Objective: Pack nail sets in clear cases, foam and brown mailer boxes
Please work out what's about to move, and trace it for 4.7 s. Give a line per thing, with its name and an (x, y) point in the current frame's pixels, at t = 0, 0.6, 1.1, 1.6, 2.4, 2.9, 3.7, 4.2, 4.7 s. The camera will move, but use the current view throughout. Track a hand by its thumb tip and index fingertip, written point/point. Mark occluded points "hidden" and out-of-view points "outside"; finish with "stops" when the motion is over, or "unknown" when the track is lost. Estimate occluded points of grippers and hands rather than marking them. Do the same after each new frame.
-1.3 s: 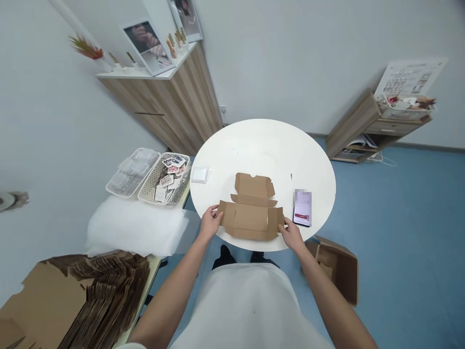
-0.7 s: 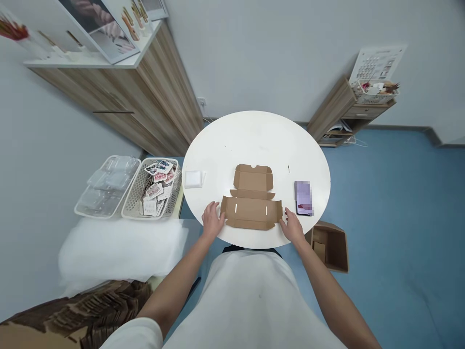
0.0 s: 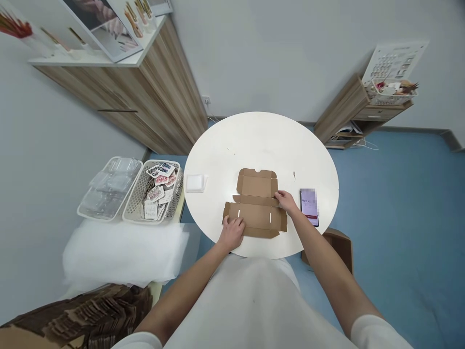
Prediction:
brown cardboard mailer box: (256, 207) (257, 202) (256, 209) (253, 209) (253, 210) (250, 213) (254, 213) (260, 205) (261, 205)
left hand: (241, 234)/(247, 225) (248, 229)/(252, 199) (247, 234)/(251, 203) (227, 226)/(220, 209) (239, 226)/(234, 213) (231, 223)/(229, 222) (244, 240)/(237, 210) (251, 234)/(245, 202) (257, 238)/(245, 204)
right hand: (277, 195)/(276, 195) (278, 203)/(274, 205) (263, 235)/(263, 207) (262, 234)/(264, 208) (260, 234)/(260, 209) (257, 246)/(257, 213) (265, 241)/(263, 211) (278, 228)/(289, 207) (286, 215)/(284, 209)

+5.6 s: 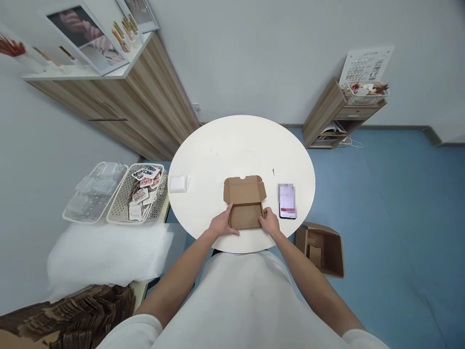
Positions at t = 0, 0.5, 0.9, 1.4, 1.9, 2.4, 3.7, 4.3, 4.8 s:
brown cardboard mailer box: (245, 204) (245, 203) (246, 201) (242, 194) (244, 191) stops
white foam-wrapped nail case: (179, 183) (179, 183) (179, 183) (179, 183) (179, 183) (179, 183) (211, 205) (243, 202) (243, 203)
left hand: (239, 235)/(232, 202) (229, 226)/(223, 219) (228, 219)/(228, 216) (231, 216)/(228, 208) (234, 218)/(225, 207) (216, 223)/(212, 214) (205, 207)/(205, 204) (238, 211)/(236, 201) (241, 217)/(238, 204)
right hand: (261, 218)/(262, 215) (259, 226)/(264, 216) (261, 221)/(261, 215) (257, 216)/(258, 208) (257, 216)/(261, 205) (251, 225)/(257, 213) (219, 210)/(223, 205) (250, 213)/(249, 205) (247, 215)/(246, 206)

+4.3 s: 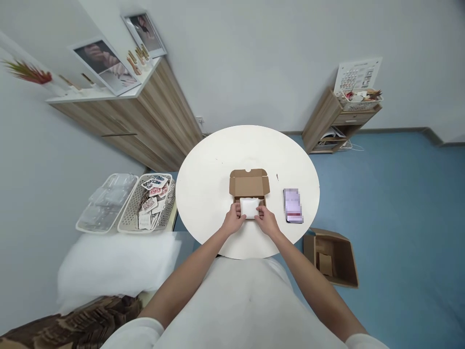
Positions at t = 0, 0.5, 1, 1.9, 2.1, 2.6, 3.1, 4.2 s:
brown cardboard mailer box: (249, 194) (249, 194) (249, 194) (251, 197) (250, 199) (251, 208) (250, 214) (248, 212)
left hand: (245, 217)/(242, 206) (248, 222)/(245, 210) (234, 204)/(230, 198) (223, 186)/(235, 187) (221, 187)/(236, 189) (234, 205)/(237, 204) (235, 220)/(229, 212) (235, 215)/(232, 205)
right hand: (256, 218)/(255, 211) (253, 220)/(252, 211) (266, 202)/(268, 195) (274, 184)/(262, 185) (275, 188)/(263, 188) (272, 204)/(266, 200) (265, 227)/(265, 213) (268, 208)/(263, 205)

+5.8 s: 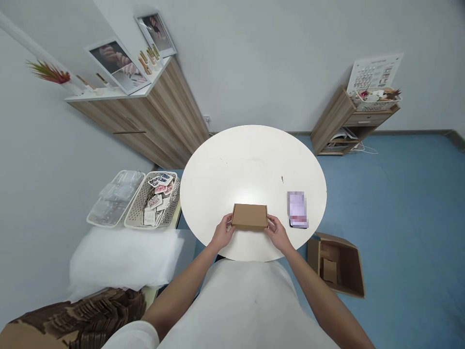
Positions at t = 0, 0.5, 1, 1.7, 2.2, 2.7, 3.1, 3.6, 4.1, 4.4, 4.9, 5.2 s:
brown cardboard mailer box: (250, 216) (245, 226) (253, 231) (251, 234) (285, 264) (327, 278) (331, 266) stops
left hand: (235, 227)/(233, 214) (241, 233)/(233, 223) (237, 237)/(234, 221) (241, 229)/(238, 221) (323, 272)/(314, 258) unknown
right hand: (265, 229)/(266, 216) (262, 235)/(268, 224) (259, 245)/(265, 235) (261, 244)/(267, 235) (343, 308)/(352, 301) (416, 348)/(420, 345) (380, 330)/(384, 323) (336, 269)/(335, 254) (242, 265)/(240, 254) (227, 256)/(225, 247) (209, 239)/(206, 234) (179, 225)/(179, 223)

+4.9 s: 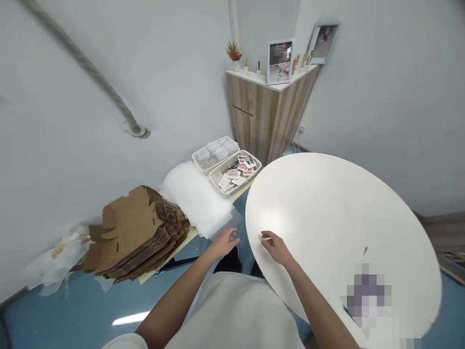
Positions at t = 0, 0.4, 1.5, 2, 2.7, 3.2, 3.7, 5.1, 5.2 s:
card of pinkish-brown press-on nails: (233, 174) (233, 174) (234, 175) (235, 177) (232, 173) (266, 206) (293, 245) (298, 244) (300, 247)
left hand: (240, 238)/(238, 230) (225, 207)/(225, 204) (227, 175)/(230, 178) (226, 176)/(229, 179) (224, 174)/(225, 174) (256, 206)/(254, 201) (290, 236)/(289, 227) (295, 243)/(295, 235) (296, 245)/(296, 237)
right hand: (263, 240)/(261, 233) (248, 209)/(246, 206) (232, 180)/(237, 176) (234, 178)/(239, 176) (234, 174)/(236, 173) (272, 212)/(271, 210) (306, 244)/(301, 236) (308, 271)/(321, 251) (306, 270)/(316, 250)

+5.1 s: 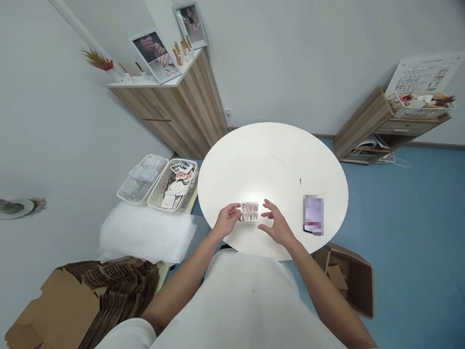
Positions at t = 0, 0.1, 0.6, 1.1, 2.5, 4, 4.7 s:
card of pinkish-brown press-on nails: (249, 211) (250, 212) (254, 213) (245, 209) (209, 195) (209, 188) (209, 187)
left hand: (242, 213)/(242, 207) (244, 214)/(244, 207) (246, 217)/(244, 206) (242, 223)/(240, 201) (206, 202)/(206, 190) stops
right hand: (261, 227)/(263, 206) (259, 227)/(259, 208) (260, 224)/(259, 210) (251, 220)/(251, 206) (210, 197)/(217, 191) (211, 206)/(211, 194) (211, 206)/(211, 193)

